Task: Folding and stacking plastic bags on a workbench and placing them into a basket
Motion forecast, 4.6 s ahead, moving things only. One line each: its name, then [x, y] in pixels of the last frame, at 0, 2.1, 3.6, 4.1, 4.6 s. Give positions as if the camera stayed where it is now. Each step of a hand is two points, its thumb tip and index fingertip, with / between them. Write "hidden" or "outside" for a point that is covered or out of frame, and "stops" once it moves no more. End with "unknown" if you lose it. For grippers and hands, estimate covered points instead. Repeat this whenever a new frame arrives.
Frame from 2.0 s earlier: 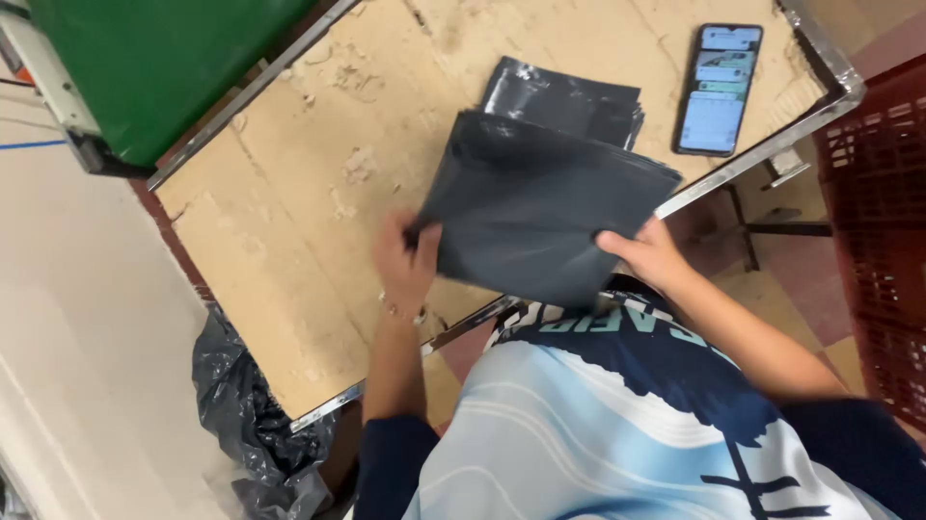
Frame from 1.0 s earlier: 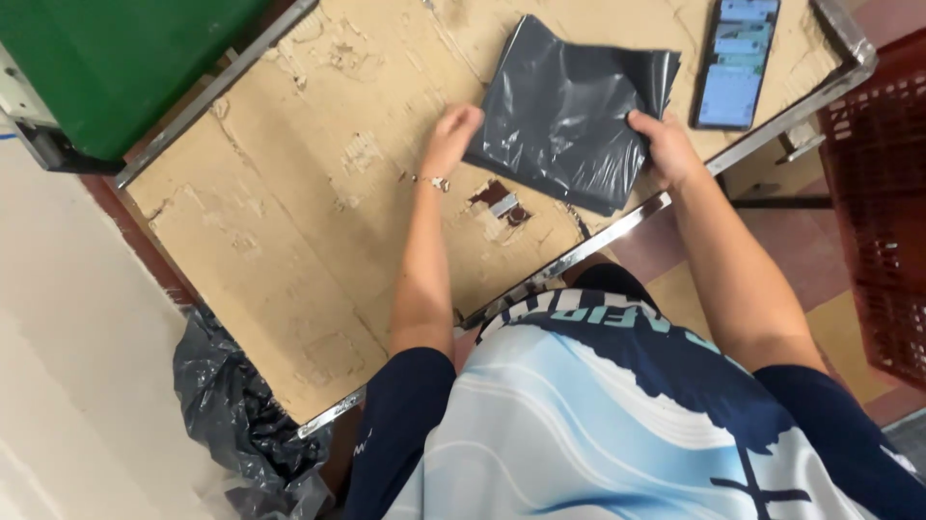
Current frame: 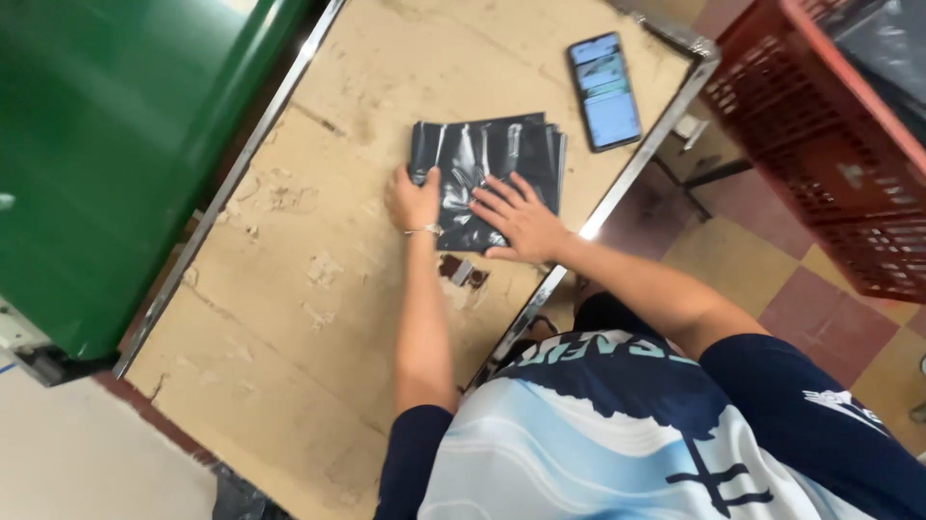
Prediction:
black plastic bag: [485, 181] outside hidden hidden hidden
black plastic bag: hidden hidden hidden outside [24, 213]
left hand: [434, 169]/[408, 166] [520, 273]/[513, 262] [258, 390]/[255, 374] [219, 276]/[230, 275] [147, 311]/[179, 288]
right hand: [481, 260]/[467, 204] [797, 122]/[803, 100] [559, 126]/[544, 108] [344, 105]/[340, 99] [272, 69]/[281, 85]

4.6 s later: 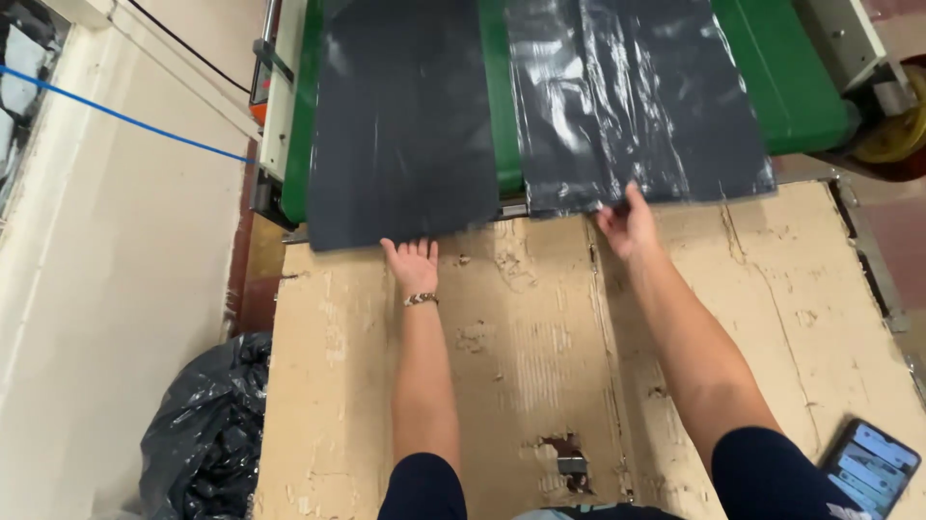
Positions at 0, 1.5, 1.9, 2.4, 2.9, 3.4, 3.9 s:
black plastic bag: [402, 116] [416, 355] [426, 347] [427, 333] [435, 408] [430, 421] [438, 454]
black plastic bag: [637, 94] [631, 316] stops
left hand: [383, 234]/[405, 233] [346, 471]/[332, 472] [380, 416]/[361, 401] [457, 376]/[448, 340] [319, 329]/[376, 334] [367, 454]/[347, 429] outside
right hand: [635, 182]/[621, 190] [529, 338]/[531, 334] [539, 316]/[547, 314] [481, 259]/[511, 262] [505, 365]/[508, 355] [554, 460]/[533, 437] outside/[405, 513]

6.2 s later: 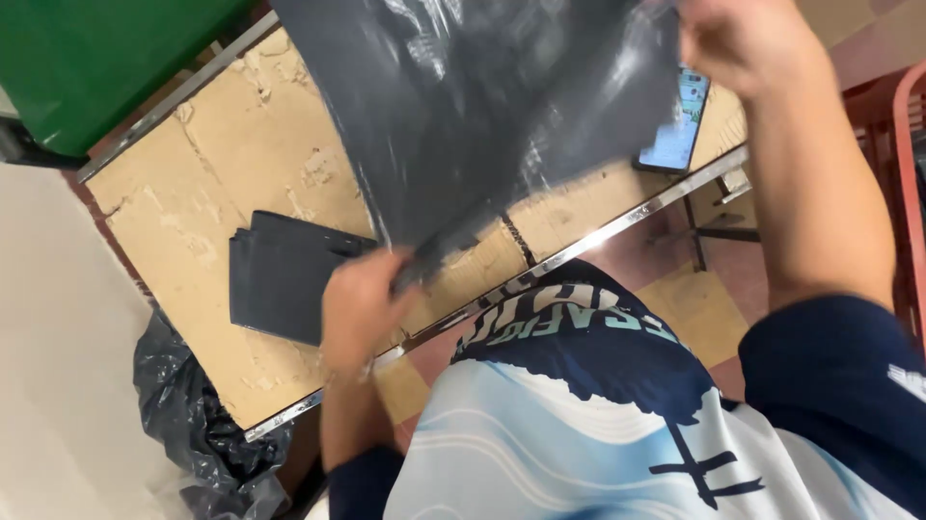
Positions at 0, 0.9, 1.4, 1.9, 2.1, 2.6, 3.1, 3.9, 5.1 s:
black plastic bag: [485, 101] [417, 62] [396, 33] [404, 71] [420, 103] [425, 113] [484, 105] [447, 81] [218, 322]
left hand: [414, 286]/[413, 257] [313, 104]/[310, 121] [470, 95]/[430, 52] [317, 94]/[380, 71] [300, 120]/[344, 113] [443, 248]/[424, 210] [467, 106]/[475, 128] [491, 123]/[465, 118] [188, 307]/[232, 264]
right hand: [674, 36]/[671, 8] outside outside outside [534, 75]/[537, 74] [526, 152]/[500, 121] [522, 204]/[507, 193] [575, 140]/[594, 138] [371, 249]/[376, 253]

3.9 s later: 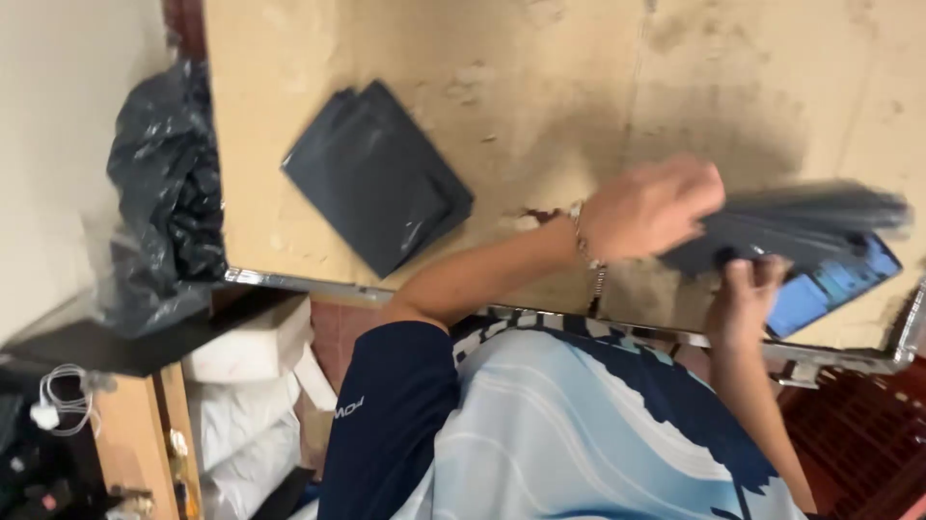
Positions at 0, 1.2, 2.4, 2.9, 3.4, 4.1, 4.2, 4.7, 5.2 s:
black plastic bag: [376, 176] [376, 176] hidden [553, 415] hidden hidden hidden hidden hidden
black plastic bag: [781, 228] [441, 195] [385, 183] [565, 416] outside outside outside outside outside
left hand: [707, 220]/[700, 208] [263, 144]/[326, 121] [373, 118]/[364, 95] [586, 444]/[606, 423] outside outside/[813, 514] [780, 513]/[812, 512] outside outside
right hand: [735, 262]/[754, 275] [492, 235]/[491, 238] [368, 235]/[398, 179] [565, 412]/[594, 377] outside outside outside outside outside

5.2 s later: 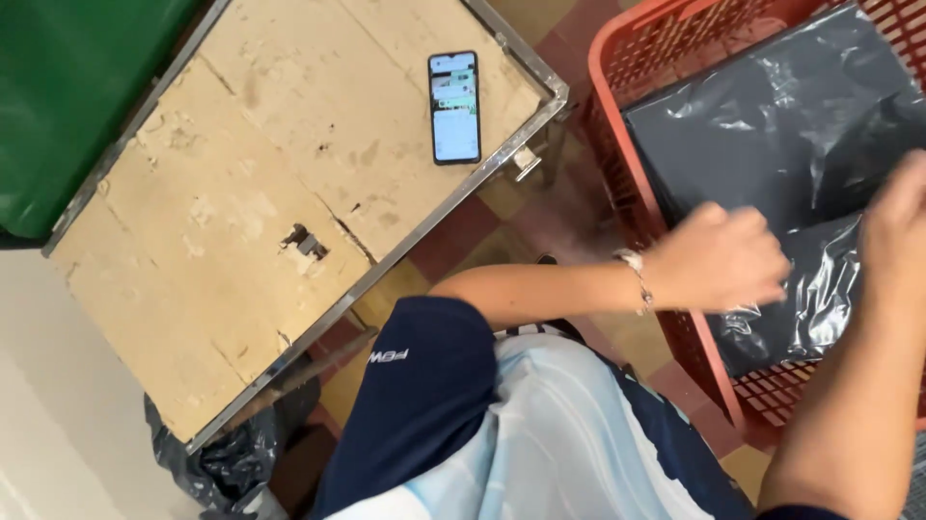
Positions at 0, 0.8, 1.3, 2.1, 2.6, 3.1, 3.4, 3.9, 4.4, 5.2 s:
black plastic bag: hidden hidden hidden hidden outside outside outside [308, 63] stops
left hand: [784, 294]/[757, 272] [692, 290]/[691, 261] [395, 313]/[398, 307] [205, 317]/[208, 311] [146, 213]/[152, 214] [93, 173]/[116, 173] [56, 202]/[119, 195] [174, 334]/[133, 329] outside [159, 317]/[139, 324]
right hand: [920, 160]/[896, 196] [745, 144]/[795, 80] [467, 178]/[487, 199] [300, 193]/[308, 175] [231, 125]/[240, 126] [199, 41]/[210, 48] [197, 6]/[221, 24] [214, 249]/[196, 203] [238, 282]/[214, 278] [229, 195]/[246, 179]

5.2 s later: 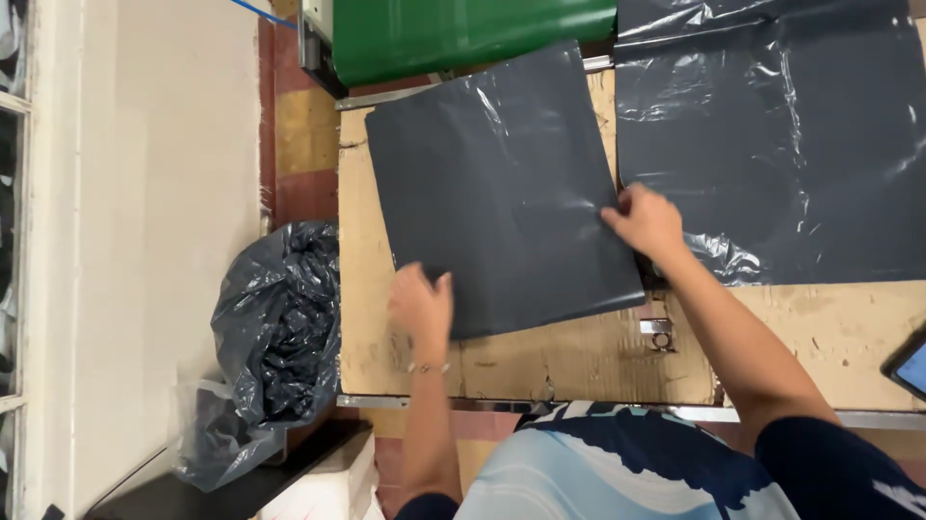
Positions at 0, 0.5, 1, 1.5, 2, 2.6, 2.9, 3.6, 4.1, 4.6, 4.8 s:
black plastic bag: [499, 195] [504, 162] [480, 229] [494, 291] [521, 337] [573, 328] [574, 346] [623, 323] stops
black plastic bag: [774, 144] [774, 144] [774, 144] [774, 144] [774, 144] [774, 144] [737, 196] [720, 163] [725, 154] [724, 146] [714, 224]
left hand: [446, 276]/[420, 267] [534, 225]/[519, 201] [399, 201]/[427, 195] [404, 275]/[387, 260] [495, 410]/[488, 405] [483, 276]/[473, 269] [524, 264]/[507, 247] [699, 294]/[674, 254] [751, 318]/[708, 257] [629, 284]/[645, 266] [606, 410]/[616, 390]
right hand: [603, 214]/[624, 206] [549, 87]/[576, 61] [579, 186]/[577, 179] [627, 311]/[609, 295] [511, 384]/[494, 365] [633, 339]/[616, 334] [860, 241]/[876, 233] [844, 216]/[920, 213] [876, 210]/[913, 205] outside outside

